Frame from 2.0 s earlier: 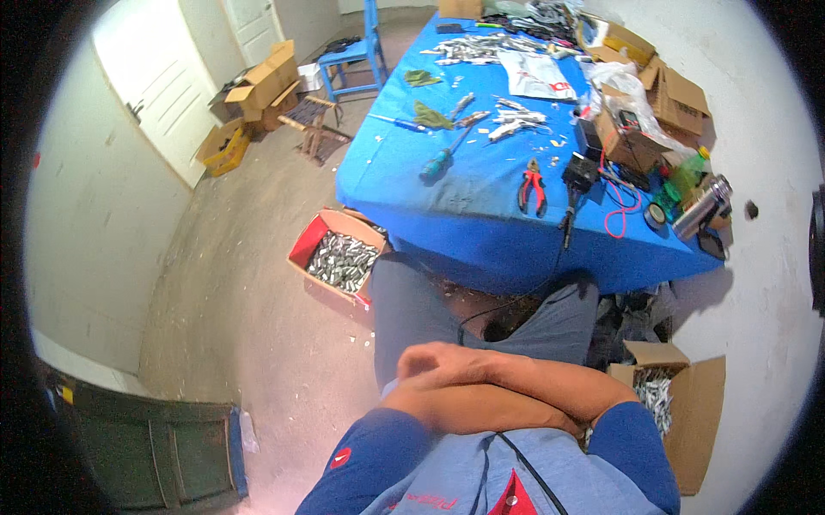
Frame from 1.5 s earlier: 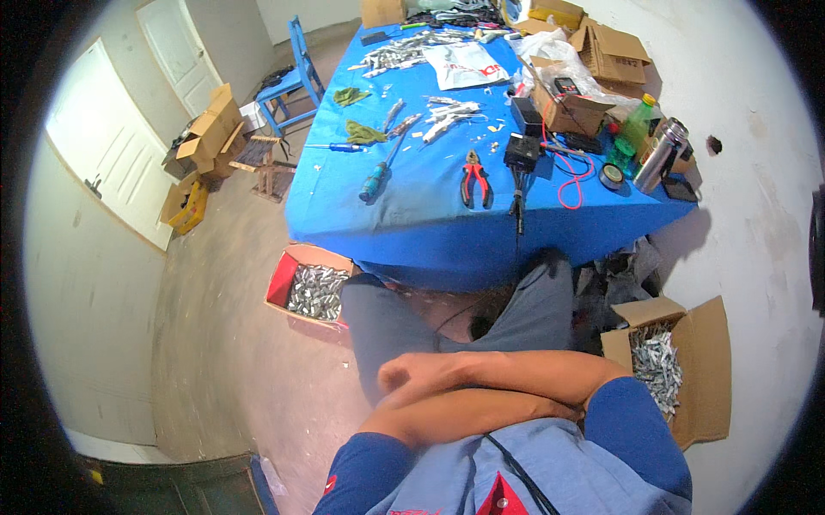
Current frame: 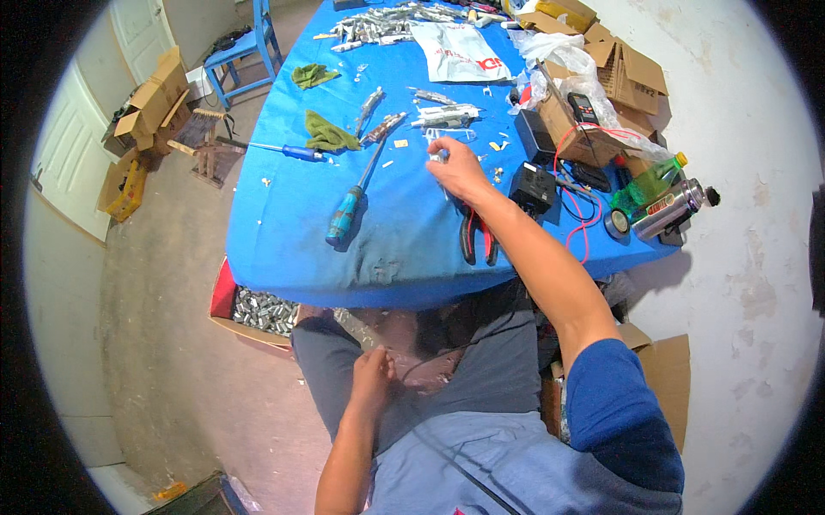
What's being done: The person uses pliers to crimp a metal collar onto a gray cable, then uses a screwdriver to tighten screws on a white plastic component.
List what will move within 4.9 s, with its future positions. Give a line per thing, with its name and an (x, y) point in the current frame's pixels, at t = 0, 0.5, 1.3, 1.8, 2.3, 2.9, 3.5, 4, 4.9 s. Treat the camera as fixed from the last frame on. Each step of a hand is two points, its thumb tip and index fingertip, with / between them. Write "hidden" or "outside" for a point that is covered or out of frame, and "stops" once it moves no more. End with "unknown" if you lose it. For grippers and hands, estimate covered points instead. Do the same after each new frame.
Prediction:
white plastic pronged component: (440, 157) (428, 238) (398, 296) (381, 313) (381, 300) (387, 295) (340, 265) (423, 313) (440, 328)
thin white plastic frame scrap: (450, 133) (450, 133) (450, 133) (425, 167) (482, 164) hidden hidden hidden hidden
left hand: (381, 346)/(385, 358) (391, 340)/(399, 358) (412, 315)/(426, 338) (390, 333)/(400, 356) (388, 324)/(394, 343) (390, 314)/(397, 340) (343, 288)/(354, 315) (429, 342)/(434, 368) (431, 350)/(439, 369)
right hand: (427, 165)/(432, 148) (433, 257)/(428, 232) (422, 265)/(412, 248) (420, 171)/(413, 165) (441, 189)/(441, 183) (632, 399)/(641, 393) (471, 388)/(464, 384) (458, 313)/(432, 314) (448, 304)/(434, 300)

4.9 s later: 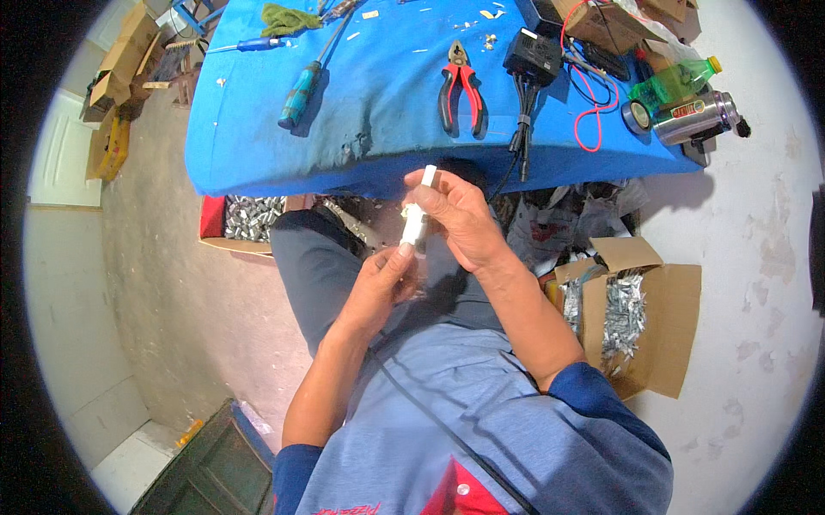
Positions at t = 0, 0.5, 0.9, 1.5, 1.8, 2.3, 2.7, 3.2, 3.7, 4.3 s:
white plastic pronged component: (416, 216) (407, 230) (398, 228) (402, 230) (400, 205) (384, 182) (383, 183) (387, 161) (383, 145) (384, 143)
teal-handled screwdriver: (313, 70) (313, 70) (313, 70) (313, 70) (313, 70) (313, 70) (317, 68) (413, 96) (517, 190) (511, 216)
left hand: (405, 245)/(418, 267) (411, 258)/(420, 270) (407, 253)/(417, 272) (422, 254)/(420, 274) (414, 235)/(408, 260) (401, 194)/(400, 213) (403, 192)/(397, 211) (402, 184)/(394, 203) (373, 161)/(387, 194) (370, 159)/(386, 193)
right hand: (422, 186)/(407, 183) (418, 200)/(403, 193) (405, 223)/(394, 205) (405, 230)/(389, 206) (407, 201)/(392, 181) (352, 110)/(336, 82) (267, 129)/(285, 109) (465, 117)/(461, 114) (552, 233)/(533, 201) (538, 251)/(538, 224)

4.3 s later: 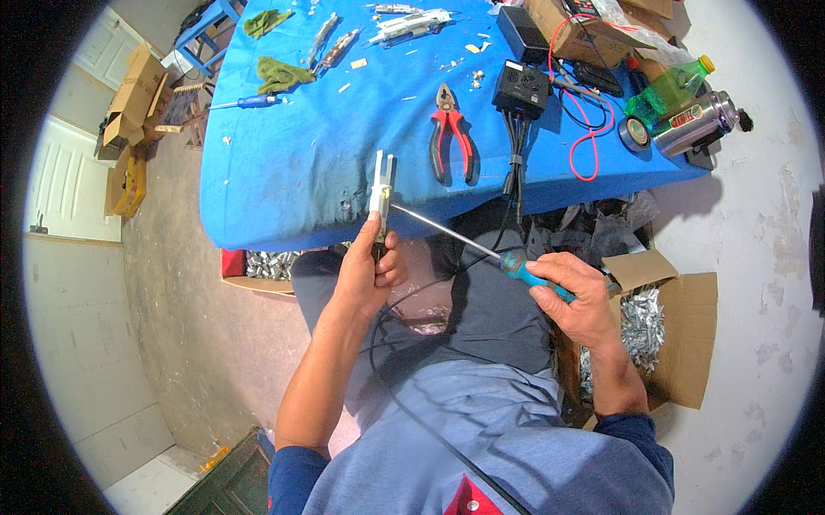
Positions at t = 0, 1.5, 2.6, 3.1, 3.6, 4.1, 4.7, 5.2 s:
white plastic pronged component: (382, 196) (371, 184) (354, 186) (380, 217) (401, 265) (437, 325) (452, 332) (467, 331)
teal-handled screwdriver: (505, 260) (468, 197) (473, 248) (395, 110) (289, 186) stops
left hand: (370, 212)/(388, 244) (385, 202)/(387, 238) (372, 203)/(373, 227) (393, 249)/(395, 265) (424, 293)/(426, 309) (456, 350)/(454, 342) (473, 353)/(467, 364) (472, 353)/(468, 352)
right hand: (534, 291)/(532, 266) (524, 228)/(495, 198) (513, 259)/(508, 236) (396, 134)/(419, 105) (396, 208)/(391, 246) (438, 305)/(423, 317) (454, 349)/(445, 330) (470, 340)/(461, 327)

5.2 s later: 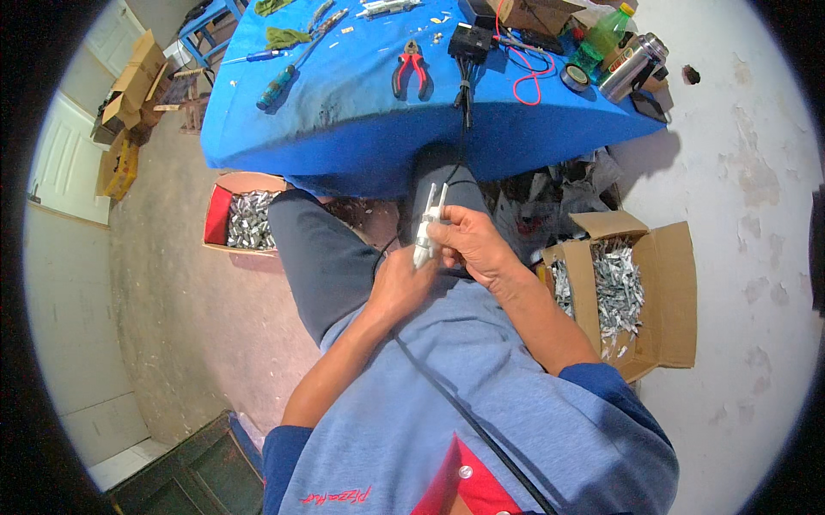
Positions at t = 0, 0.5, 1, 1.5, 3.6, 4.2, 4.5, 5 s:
white plastic pronged component: (428, 229) (438, 236) (446, 240) (428, 235) (451, 268) (445, 253) (441, 238) (426, 220)
left hand: (435, 256)/(432, 262) (443, 264)/(443, 266) (443, 264)/(434, 271) (447, 258)/(439, 276) (455, 279)/(442, 282) (447, 262)/(432, 285) (436, 248)/(426, 279) (412, 235)/(424, 269)
right hand: (429, 228)/(421, 222) (439, 237)/(428, 225) (448, 231)/(442, 235) (452, 252)/(435, 226) (452, 246)/(448, 263) (467, 242)/(463, 246) (462, 219)/(455, 217) (423, 240)/(418, 238)

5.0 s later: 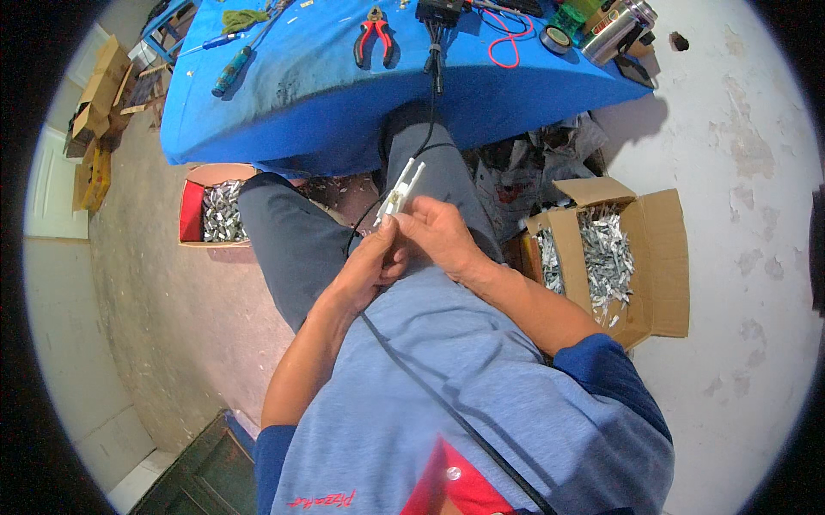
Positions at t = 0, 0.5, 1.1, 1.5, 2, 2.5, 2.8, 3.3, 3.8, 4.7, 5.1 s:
white plastic pronged component: (398, 197) (401, 194) (405, 204) (388, 207) (351, 174) (323, 151) (302, 144) (310, 120) (327, 109) (318, 85) (305, 79)
teal-handled screwdriver: (246, 53) (246, 53) (246, 53) (246, 53) (246, 53) (251, 48) (252, 58) (383, 71) (339, 90) (318, 66) (296, 65)
left hand: (384, 214)/(400, 250) (381, 209)/(395, 250) (394, 223)/(393, 257) (405, 231)/(395, 253) (370, 197)/(369, 226) (344, 170)/(345, 196) (325, 158)/(326, 182) (335, 133)/(331, 154) (352, 121)/(356, 142) (306, 112)/(304, 136) (267, 76)/(262, 99)
right hand: (396, 219)/(391, 217) (402, 212)/(394, 207) (402, 187)/(417, 194) (382, 178)/(400, 185) (338, 88)/(349, 76) (220, 82)/(230, 69) (223, 72)/(243, 67) (391, 84)/(395, 67) (340, 111)/(353, 97) (341, 83)/(334, 67) (333, 62)/(314, 54)

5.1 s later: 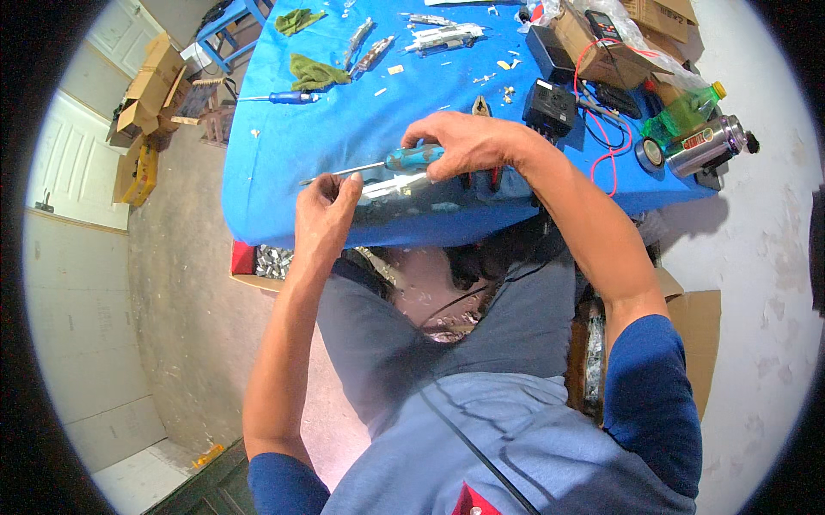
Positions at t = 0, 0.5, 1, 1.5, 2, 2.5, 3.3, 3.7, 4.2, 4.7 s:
white plastic pronged component: (402, 187) (405, 176) (408, 175) (400, 164) (399, 161) (391, 159) (401, 163) (412, 171) (436, 220) (420, 230)
teal-handled screwdriver: (389, 161) (387, 129) (534, 205) (511, 220) (506, 214) (500, 187) (471, 105) (429, 148) (440, 198) (407, 217)
left hand: (358, 177)/(350, 197) (366, 171)/(357, 192) (384, 181)/(365, 198) (389, 185)/(369, 203) (395, 187)/(373, 203) (395, 183)/(377, 200) (407, 186)/(389, 209) (427, 208)/(414, 227) (379, 204)/(391, 232) (402, 228)/(418, 253)
right hand: (437, 175)/(410, 150) (417, 152)/(408, 119) (563, 232)/(555, 200) (539, 243)/(530, 217) (538, 231)/(525, 212) (528, 211)/(518, 184) (477, 142)/(484, 128) (422, 184)/(429, 180) (466, 228)/(450, 195) (460, 214)/(430, 199)

